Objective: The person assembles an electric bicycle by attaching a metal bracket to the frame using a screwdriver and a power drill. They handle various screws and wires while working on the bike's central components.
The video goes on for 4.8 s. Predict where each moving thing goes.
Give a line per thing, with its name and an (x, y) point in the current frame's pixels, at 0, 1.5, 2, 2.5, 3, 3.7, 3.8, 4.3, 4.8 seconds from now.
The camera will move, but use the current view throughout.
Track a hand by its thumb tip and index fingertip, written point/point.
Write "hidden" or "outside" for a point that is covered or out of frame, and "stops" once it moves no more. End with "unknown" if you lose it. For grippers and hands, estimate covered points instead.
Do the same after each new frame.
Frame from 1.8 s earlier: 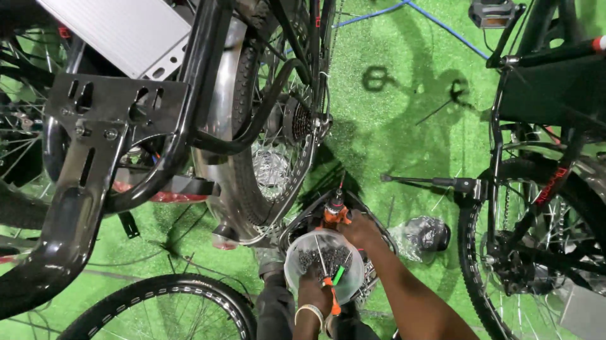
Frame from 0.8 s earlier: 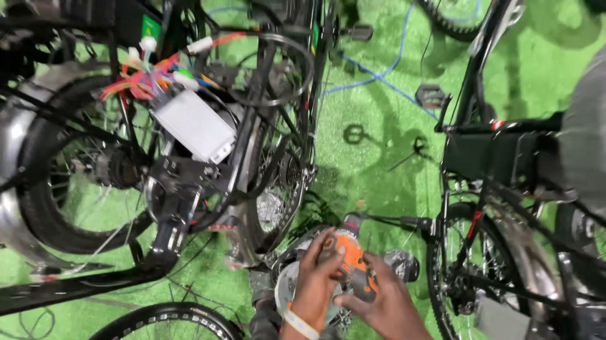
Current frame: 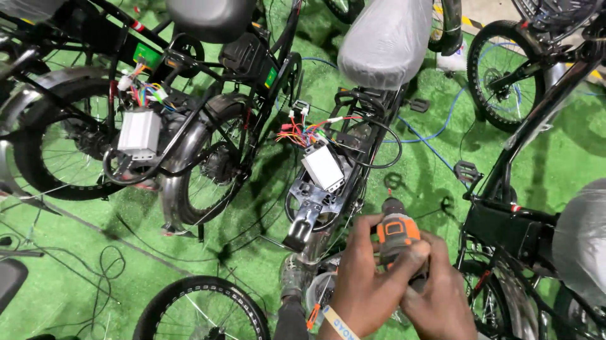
orange and black cordless drill: (399, 241) (313, 189) (306, 185) (305, 181) (292, 169) (299, 165) (301, 170) (300, 173) (322, 184)
left hand: (421, 249)/(395, 226) (304, 226)/(319, 208) (304, 226)/(316, 204) (300, 222)/(316, 206) (309, 229)/(317, 208) (314, 230)/(319, 208) (311, 227)/(318, 207) (308, 227)/(317, 207) (307, 220)/(308, 209)
right hand: (401, 276)/(416, 233) (301, 212)/(314, 208) (298, 210)/(311, 207) (299, 209)/(317, 195) (278, 196)/(316, 195) (282, 196)/(317, 192) (289, 207)/(323, 194) (301, 209)/(320, 202) (325, 215)/(348, 216)

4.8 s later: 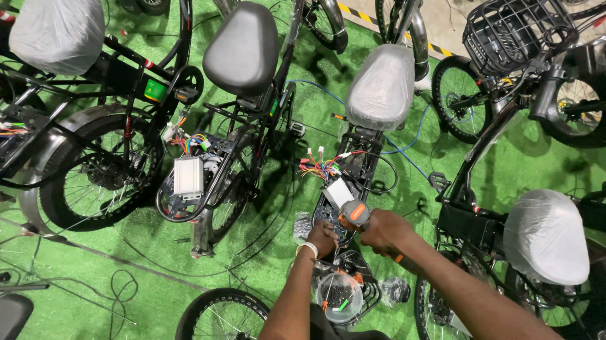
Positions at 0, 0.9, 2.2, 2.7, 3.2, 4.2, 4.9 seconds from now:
orange and black cordless drill: (357, 218) (352, 209) (341, 213) (338, 218) (344, 214) (381, 239) (413, 294)
left hand: (333, 238)/(331, 228) (322, 234)/(315, 218) (320, 234)/(328, 223) (320, 234)/(327, 226) (322, 236)/(327, 226) (320, 255)/(319, 245) (334, 280)/(341, 278)
right hand: (361, 239)/(374, 238) (346, 231)/(360, 222) (354, 235)/(359, 227) (341, 231)/(357, 230) (347, 233)/(359, 227) (371, 256)/(371, 255) (398, 298)/(391, 307)

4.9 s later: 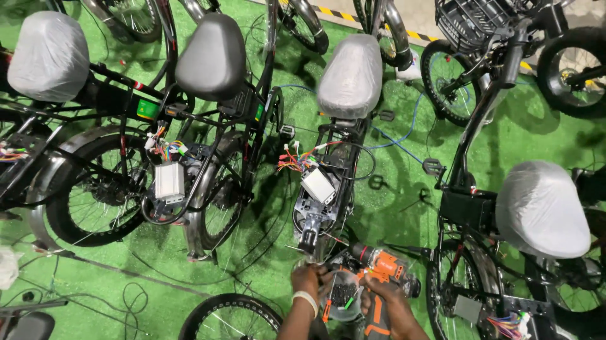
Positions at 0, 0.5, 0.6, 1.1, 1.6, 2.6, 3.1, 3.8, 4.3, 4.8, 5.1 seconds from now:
orange and black cordless drill: (383, 271) (447, 323) outside outside outside (398, 250) (339, 201) (322, 197) (318, 196) (323, 191) (313, 200)
left hand: (313, 267)/(319, 264) (393, 293)/(394, 289) (428, 318)/(426, 305) outside outside (369, 221)/(383, 216) (308, 221)/(310, 216) (309, 230)/(320, 211) (309, 231)/(318, 212) (306, 234)/(302, 228) (309, 233)/(303, 228)
right hand: (368, 276)/(363, 286) outside outside outside/(462, 334) outside (374, 272)/(406, 243) (324, 215)/(346, 194) (314, 214)/(331, 196) (313, 217)/(326, 196) (323, 223)/(333, 183) (310, 229)/(321, 198)

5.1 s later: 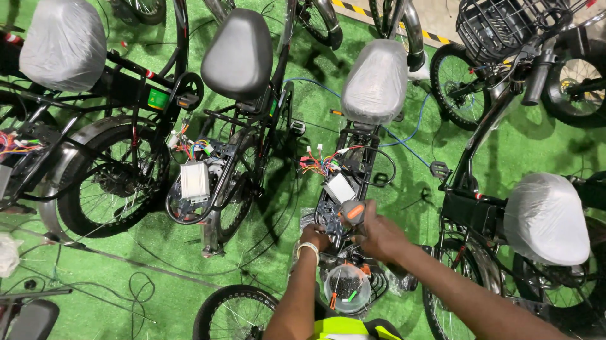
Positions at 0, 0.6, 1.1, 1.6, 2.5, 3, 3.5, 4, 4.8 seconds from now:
orange and black cordless drill: (353, 215) (358, 217) (353, 215) (354, 215) (353, 215) (389, 226) (408, 253) (411, 260) (378, 240)
left hand: (330, 237)/(324, 232) (328, 238)/(328, 232) (333, 239)/(328, 233) (331, 217)/(331, 208) (347, 231)/(351, 206) (366, 237)/(384, 207) (364, 247)/(412, 227) (366, 243)/(412, 231) (365, 241)/(375, 217)
right hand: (350, 244)/(360, 213) (356, 240)/(366, 241) (352, 236)/(361, 238) (349, 237)/(360, 237) (349, 236)/(362, 235) (379, 253)/(372, 235) (384, 265)/(398, 251) (384, 270)/(396, 259) (369, 261)/(372, 249)

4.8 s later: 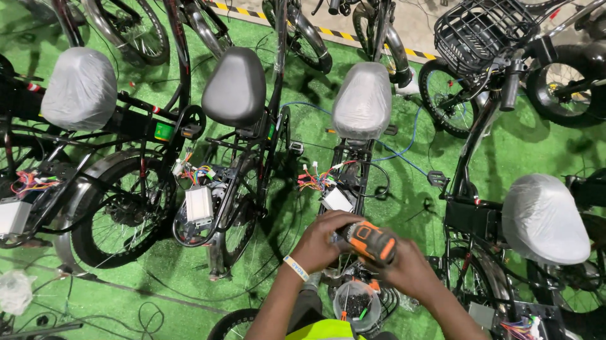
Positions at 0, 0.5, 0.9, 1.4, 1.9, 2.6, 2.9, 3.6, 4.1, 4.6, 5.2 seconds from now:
orange and black cordless drill: (368, 243) (354, 215) (349, 216) (347, 218) (346, 219) (354, 222) (339, 234) (361, 209) (353, 224) (345, 222) (330, 223)
left hand: (356, 244)/(363, 221) (328, 228)/(337, 210) (334, 245)/(339, 226) (328, 251)/(340, 229) (331, 247)/(340, 227) (333, 251)/(328, 243) (339, 257)/(332, 261) (326, 252)/(324, 249) (330, 251)/(328, 238) (336, 251)/(332, 236) (332, 250)/(326, 246)
right hand: (362, 264)/(365, 252) (352, 235)/(367, 224) (348, 235)/(364, 226) (348, 236)/(364, 226) (349, 236)/(361, 219) (350, 246)/(365, 238) (347, 247)/(361, 245) (357, 234)/(361, 234) (356, 247)/(366, 250) (350, 242)/(359, 247) (347, 232)/(351, 223)

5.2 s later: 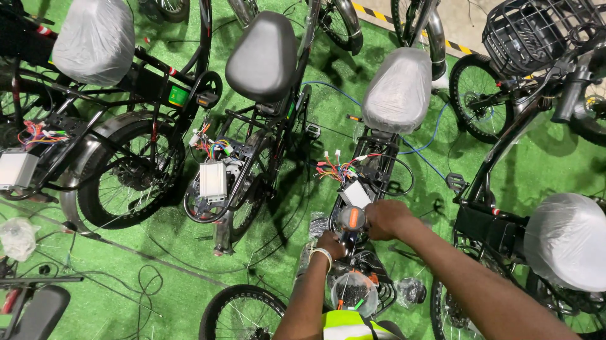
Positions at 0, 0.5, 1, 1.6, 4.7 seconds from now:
orange and black cordless drill: (352, 219) (351, 220) (364, 213) (420, 244) (431, 289)
left hand: (345, 244)/(338, 240) (346, 251)/(341, 239) (347, 247)/(340, 239) (339, 247)/(344, 226) (517, 279)/(513, 232)
right hand: (370, 232)/(374, 223) (369, 221)/(374, 220) (369, 221)/(379, 220) (406, 260)/(409, 259) (372, 321)/(379, 316)

